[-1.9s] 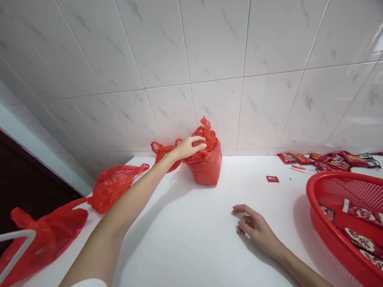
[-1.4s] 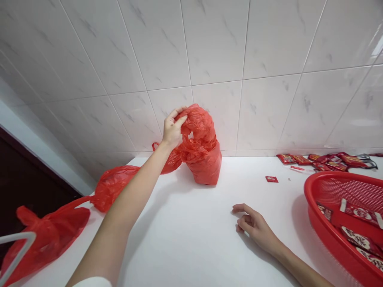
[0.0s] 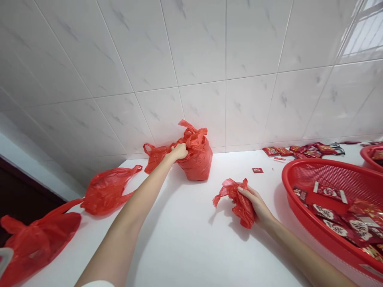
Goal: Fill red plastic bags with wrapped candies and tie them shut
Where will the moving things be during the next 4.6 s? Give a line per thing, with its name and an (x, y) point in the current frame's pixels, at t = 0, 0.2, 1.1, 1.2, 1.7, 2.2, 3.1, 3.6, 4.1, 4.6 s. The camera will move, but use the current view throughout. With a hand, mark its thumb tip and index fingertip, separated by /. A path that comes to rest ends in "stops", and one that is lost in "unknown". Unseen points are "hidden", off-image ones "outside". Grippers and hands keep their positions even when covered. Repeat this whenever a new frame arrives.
thin red plastic bag: (239, 201) (240, 201) (213, 180) (212, 181) (232, 185) (236, 183) (233, 203) (205, 180) (209, 191) (206, 197)
left hand: (191, 146)/(187, 145) (186, 134)/(184, 134) (199, 174)/(194, 181) (198, 174)/(192, 183) (209, 180)/(210, 180) (227, 211)/(234, 207) (220, 177)/(221, 180) (198, 171)/(199, 175) (197, 182)/(194, 186) (187, 177)/(186, 171)
right hand: (237, 186)/(232, 187) (239, 183)/(236, 192) (248, 174)/(240, 185) (247, 175)/(240, 185) (244, 188)/(235, 177) (246, 185)/(235, 190) (246, 195)/(230, 201) (242, 184)/(242, 181) (243, 203)/(237, 192) (238, 197)/(236, 190)

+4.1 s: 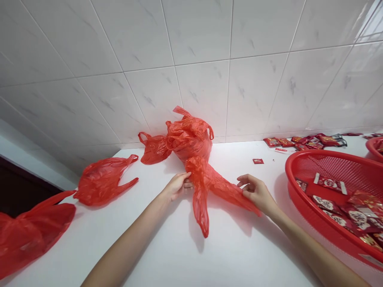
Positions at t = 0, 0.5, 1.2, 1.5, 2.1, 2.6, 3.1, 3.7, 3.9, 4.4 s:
thin red plastic bag: (208, 182) (205, 189) (213, 186) (213, 186) (224, 184) (215, 177) (213, 181) (213, 185) (214, 184) (217, 181)
left hand: (195, 173)/(192, 177) (185, 167)/(184, 162) (179, 158)/(174, 151) (173, 151)/(171, 147) (210, 181)/(210, 173) (169, 184)/(181, 172) (189, 185)/(192, 183) (198, 171)/(203, 174) (204, 185)/(205, 190) (196, 192)/(191, 199)
right hand: (244, 194)/(237, 183) (239, 188)/(237, 181) (239, 187)/(236, 188) (236, 181)/(238, 188) (235, 180)/(241, 195) (246, 168)/(252, 177) (221, 186)/(218, 193) (225, 192)/(219, 187) (227, 196)/(217, 185) (244, 186)/(237, 181)

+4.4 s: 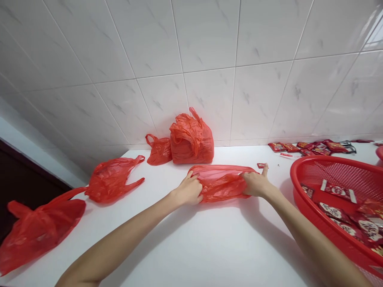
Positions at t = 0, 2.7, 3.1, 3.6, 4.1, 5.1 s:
thin red plastic bag: (221, 183) (211, 178) (211, 177) (211, 177) (213, 188) (216, 195)
red plastic basket with sticker: (341, 206) (278, 165) stops
handful of red wrapped candies: hidden (256, 166) (255, 161) (256, 157) (256, 154) (224, 162)
left hand: (200, 194)/(195, 201) (200, 199)/(207, 199) (197, 195)/(204, 193) (195, 187)/(194, 174) (187, 186)/(188, 172) (186, 183)/(187, 176)
right hand: (248, 190)/(241, 184) (257, 178)/(256, 176) (253, 163)/(251, 157) (247, 154)/(248, 152) (246, 153)/(249, 150) (215, 163)/(217, 161)

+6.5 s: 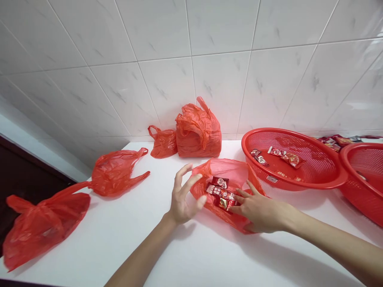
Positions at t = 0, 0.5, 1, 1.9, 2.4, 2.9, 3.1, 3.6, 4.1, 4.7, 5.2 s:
thin red plastic bag: (227, 195) (231, 194) (231, 195) (231, 194) (231, 194) (226, 196) (225, 197) (226, 186) (231, 190) (229, 198) (217, 193)
red and gold wrapped candies: (285, 175) (285, 175) (275, 168) (270, 154) (257, 151) (215, 194) (215, 194) hidden hidden hidden hidden
left hand: (201, 192)/(201, 176) (200, 189)/(203, 174) (199, 191)/(204, 175) (198, 189)/(204, 176) (198, 188)/(203, 175) (199, 184)/(200, 178) (197, 181)/(195, 188) (188, 157)/(187, 153) (229, 147)/(226, 143) (239, 150)/(236, 142) (196, 150)/(196, 142)
right hand: (244, 227)/(230, 211) (274, 171)/(277, 169) (271, 174)/(272, 177) (273, 155)/(272, 157) (258, 151)/(249, 151) (236, 181)/(237, 178) (256, 203)/(252, 185) (272, 163)/(269, 161) (241, 145)/(240, 144) (235, 178)/(226, 143) (237, 154)/(234, 157)

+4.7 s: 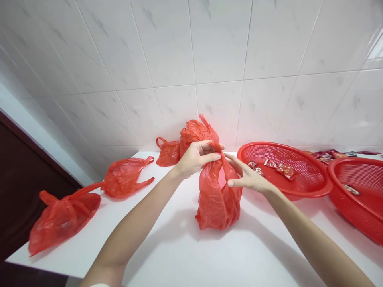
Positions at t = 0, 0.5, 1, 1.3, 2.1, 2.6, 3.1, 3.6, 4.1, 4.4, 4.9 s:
thin red plastic bag: (218, 197) (210, 194) (211, 189) (216, 190) (213, 190) (215, 192) (220, 194) (216, 195) stops
left hand: (225, 156)/(224, 150) (194, 156)/(195, 151) (188, 148)/(185, 145) (208, 165)/(209, 160) (214, 156)/(218, 154) (204, 164)/(206, 162) (217, 178)/(221, 177) (213, 176)/(213, 159) (214, 170)/(216, 163) (206, 163)/(209, 161) (211, 171)/(208, 164)
right hand: (225, 181)/(220, 152) (228, 161)/(227, 164) (224, 149)/(220, 156) (214, 157)/(216, 160) (215, 157)/(217, 170) (213, 159)/(208, 163) (213, 160)/(211, 166) (212, 162)/(209, 170) (213, 163)/(209, 169) (214, 161)/(210, 169) (213, 165)/(211, 171)

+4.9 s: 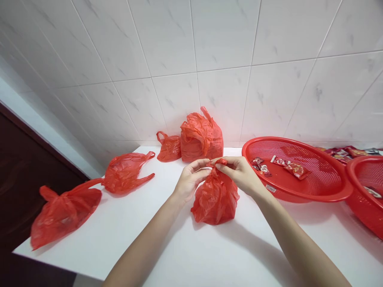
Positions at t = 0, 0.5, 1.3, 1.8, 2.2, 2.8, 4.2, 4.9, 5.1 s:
thin red plastic bag: (215, 198) (216, 199) (215, 198) (214, 198) (217, 199) (217, 200) (204, 190) (157, 204) (91, 210)
left hand: (213, 170)/(210, 162) (221, 178)/(220, 166) (215, 172)/(213, 164) (214, 177)/(215, 168) (206, 172)/(212, 168) (211, 178)/(215, 170) (189, 172)/(187, 172) (126, 178)/(122, 172) (75, 179)/(66, 180)
right hand: (215, 164)/(212, 171) (215, 164)/(212, 171) (214, 167)/(207, 169) (223, 174)/(209, 174) (225, 171)/(208, 173) (223, 174)/(206, 173) (226, 165)/(223, 170) outside/(193, 282) unknown

